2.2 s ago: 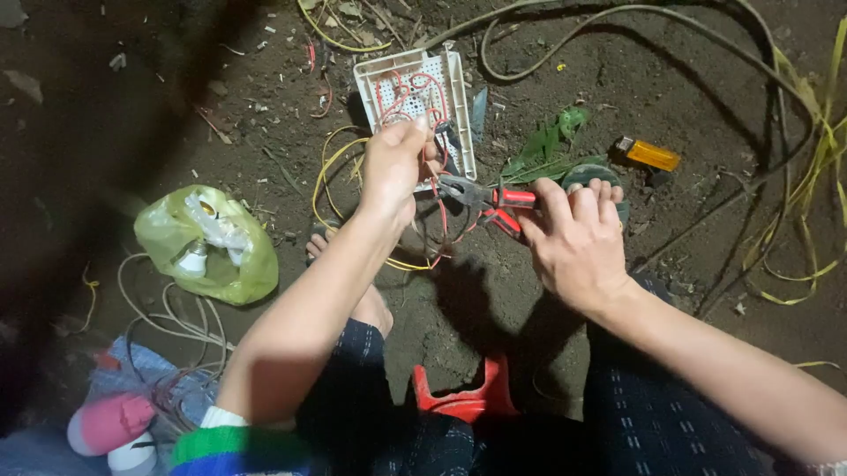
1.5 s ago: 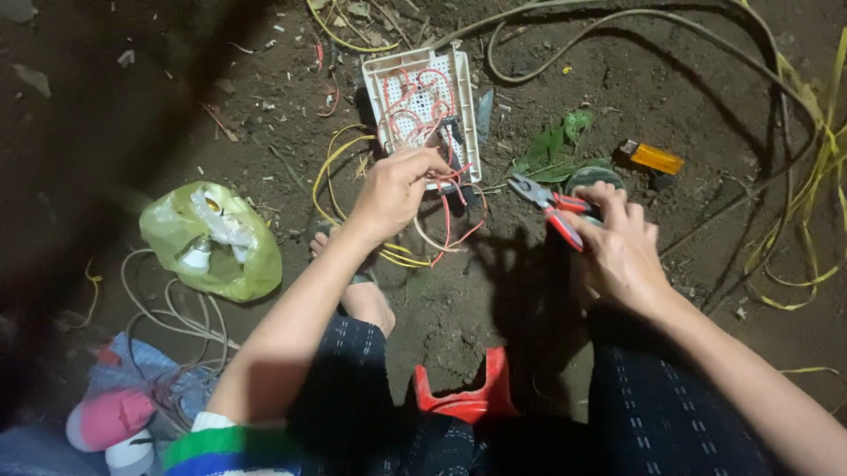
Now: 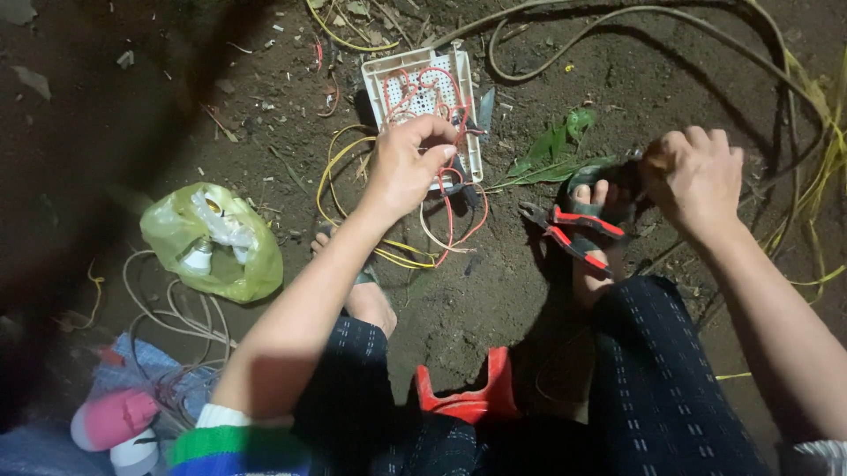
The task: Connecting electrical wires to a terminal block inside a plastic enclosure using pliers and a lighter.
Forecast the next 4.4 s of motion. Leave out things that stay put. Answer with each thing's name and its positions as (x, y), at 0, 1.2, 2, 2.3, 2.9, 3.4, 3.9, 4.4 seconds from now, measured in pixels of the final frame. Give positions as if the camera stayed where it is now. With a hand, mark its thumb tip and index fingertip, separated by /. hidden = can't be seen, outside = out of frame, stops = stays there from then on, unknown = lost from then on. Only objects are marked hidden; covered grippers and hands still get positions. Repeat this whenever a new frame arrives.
orange lighter: (654, 163) (530, 155) (527, 159) (526, 161) (527, 166) (528, 168) stops
thin red wires: (458, 138) (484, 154) (488, 156) (488, 157) (489, 160) stops
left hand: (451, 148)/(458, 140) (482, 155)/(482, 153) (486, 158)/(486, 157) (485, 159)/(486, 157) (486, 163)/(487, 158) stops
right hand: (649, 161)/(664, 166) (531, 125)/(516, 151) (519, 143)/(515, 159) (526, 140)/(512, 157) (526, 145)/(513, 162) (529, 146)/(512, 162) (529, 141)/(514, 153) (534, 140)/(518, 160)

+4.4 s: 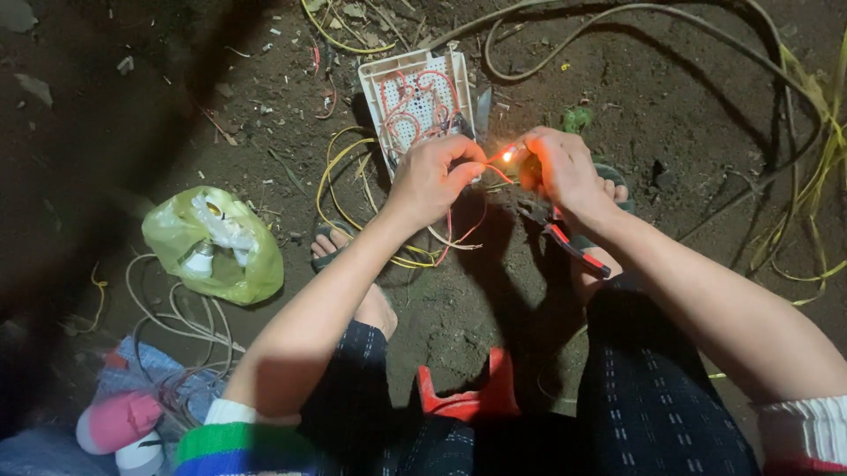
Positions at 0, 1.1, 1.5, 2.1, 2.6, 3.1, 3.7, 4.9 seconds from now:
red-handled pliers: (548, 223) (548, 223) (548, 223) (562, 217) (524, 176) (501, 170) (498, 171) (500, 160)
orange lighter: (528, 168) (551, 151) (652, 154) stops
thin red wires: (487, 163) (487, 167) (485, 162) (484, 156) (478, 152) (465, 150) (463, 150) (463, 139)
left hand: (481, 165)/(485, 164) (483, 170)/(485, 167) (478, 162)/(484, 159) (477, 156)/(482, 155) (474, 150)/(479, 153) (458, 151)/(459, 161) (459, 150)/(459, 161) (480, 139)/(458, 171)
right hand: (529, 138)/(514, 158) (563, 120)/(539, 133) (601, 194)/(597, 191) (570, 262)/(584, 243) (527, 237)/(504, 181) (512, 219)/(503, 201) (502, 225)/(500, 201) (513, 208)/(504, 193)

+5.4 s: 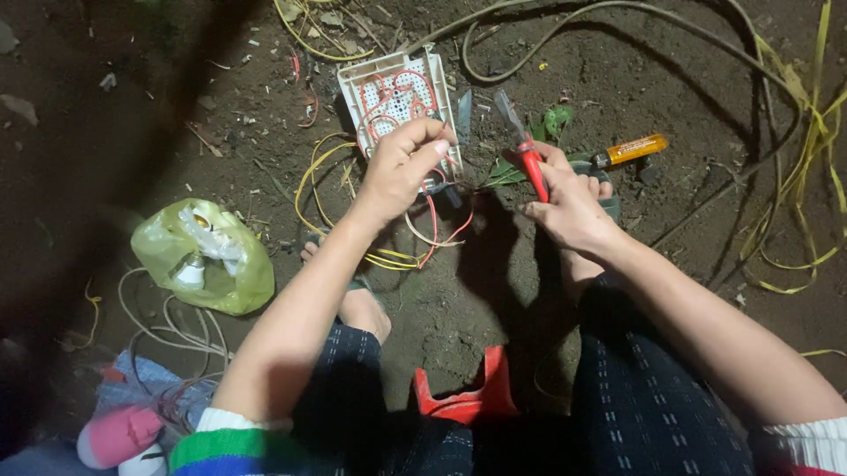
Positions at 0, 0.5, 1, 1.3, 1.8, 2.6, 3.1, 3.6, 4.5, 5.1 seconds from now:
red-handled pliers: (524, 145) (524, 163) (533, 195) (585, 206) stops
orange lighter: (631, 149) (631, 149) (631, 149) (631, 149) (605, 163) (507, 172) (485, 165) (491, 168) (499, 168) (494, 181)
thin red wires: (447, 143) (437, 143) (434, 148) (437, 145) (439, 142) (463, 136) (455, 140) stops
left hand: (445, 141)/(454, 135) (444, 156)/(456, 138) (444, 158)/(448, 138) (440, 150)/(443, 137) (433, 139)/(427, 146) (455, 138)/(450, 138) (457, 143)/(452, 140) (455, 145)/(453, 140) (455, 150)/(457, 144) (452, 152)/(447, 124)
right hand: (525, 216)/(519, 188) (523, 225)/(507, 170) (565, 222)/(551, 207) (600, 186)/(597, 177) (609, 147)/(612, 135) (499, 130)/(489, 163) (487, 132)/(476, 155) (493, 132)/(475, 156) (494, 136)/(489, 148) (489, 151)/(484, 164)

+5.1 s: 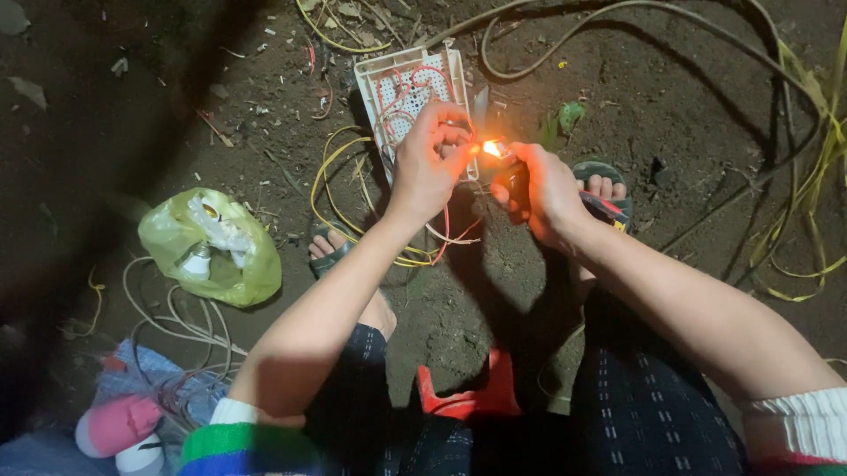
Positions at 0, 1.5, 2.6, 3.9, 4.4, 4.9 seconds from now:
red-handled pliers: (601, 205) (601, 205) (547, 191) (503, 159) (501, 163) (513, 152)
orange lighter: (512, 177) (525, 174) (653, 153) stops
left hand: (469, 147)/(466, 118) (473, 152)/(463, 121) (479, 153)/(481, 134) (468, 146)/(477, 145) (474, 158)/(462, 158) (483, 142)/(459, 160)
right hand: (508, 147)/(502, 160) (514, 148)/(509, 157) (553, 235)/(576, 209) (510, 217)/(495, 166) (516, 211)/(509, 190) (523, 203)/(516, 195)

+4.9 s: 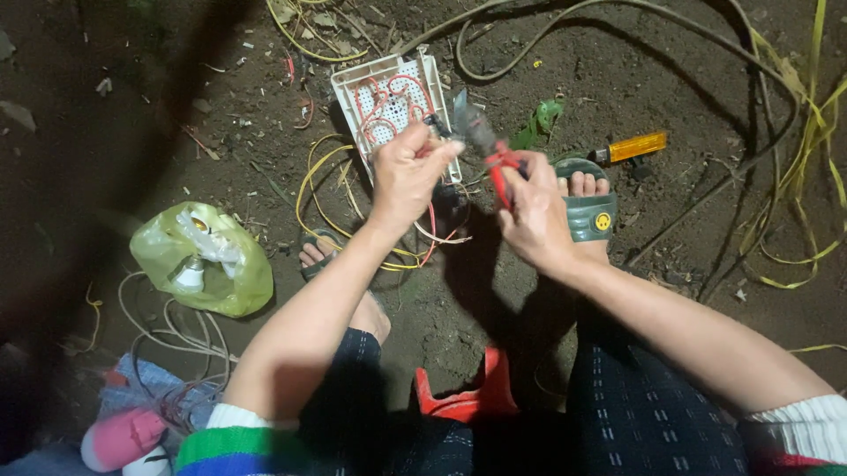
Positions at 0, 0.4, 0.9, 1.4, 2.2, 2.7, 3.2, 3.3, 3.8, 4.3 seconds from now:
red-handled pliers: (495, 153) (544, 185) hidden hidden hidden hidden (520, 223) stops
thin red wires: (437, 140) (438, 138) (457, 157) (463, 166) (465, 156) (465, 155) (451, 150) (442, 159) (431, 128) (422, 133)
white wire: (426, 234) (426, 234) (426, 234) (426, 234) (431, 214) (434, 203) (395, 185) (392, 188) (421, 160) (432, 158)
left hand: (463, 145)/(441, 164) (430, 146)/(436, 128) (448, 158)/(460, 147) (457, 162)/(466, 153) (463, 197)/(462, 184) (460, 237)/(460, 232) (380, 173)/(377, 168) (378, 173)/(378, 170) (436, 166)/(428, 140) (441, 163)/(441, 142)
right hand: (509, 204)/(501, 195) (567, 222)/(557, 203) (474, 161)/(469, 143) (475, 175)/(476, 193) (487, 163)/(497, 184) (488, 161)/(489, 160) (471, 150)/(475, 147) (459, 159)/(465, 153) (459, 129)/(454, 127) (450, 131)/(443, 138)

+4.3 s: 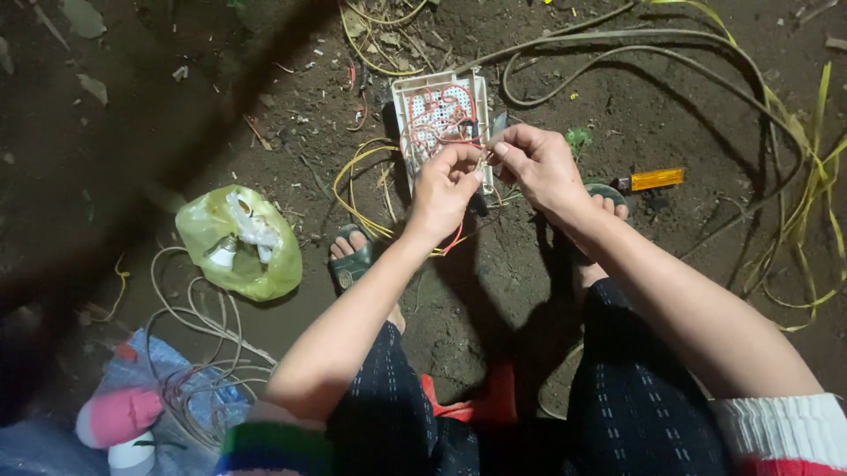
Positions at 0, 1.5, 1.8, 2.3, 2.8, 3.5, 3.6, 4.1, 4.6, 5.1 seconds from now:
thin red wires: (471, 143) (479, 162) (478, 164) (480, 167) (468, 162) (477, 165) (478, 165) (480, 172) (483, 185) (480, 185)
white wire: (479, 165) (469, 195) (468, 197) (470, 194) (478, 184) (472, 187) (472, 187) (477, 185) (476, 196) (473, 198)
left hand: (482, 173)/(484, 154) (476, 167)/(482, 154) (477, 168)/(484, 153) (472, 175)/(472, 165) (480, 186)/(475, 182) (465, 169)/(473, 156) (466, 171)/(474, 160) (470, 183)/(480, 170) (481, 195)/(486, 175) (479, 197)/(483, 174)
right hand: (497, 144)/(489, 150) (479, 172)/(480, 163) (481, 169)/(484, 164) (484, 169)/(490, 170) (484, 171)/(489, 168) (493, 168)/(486, 165) (490, 170)/(485, 166) (492, 174)/(494, 176) (492, 195)/(493, 201) (499, 194)/(498, 188)

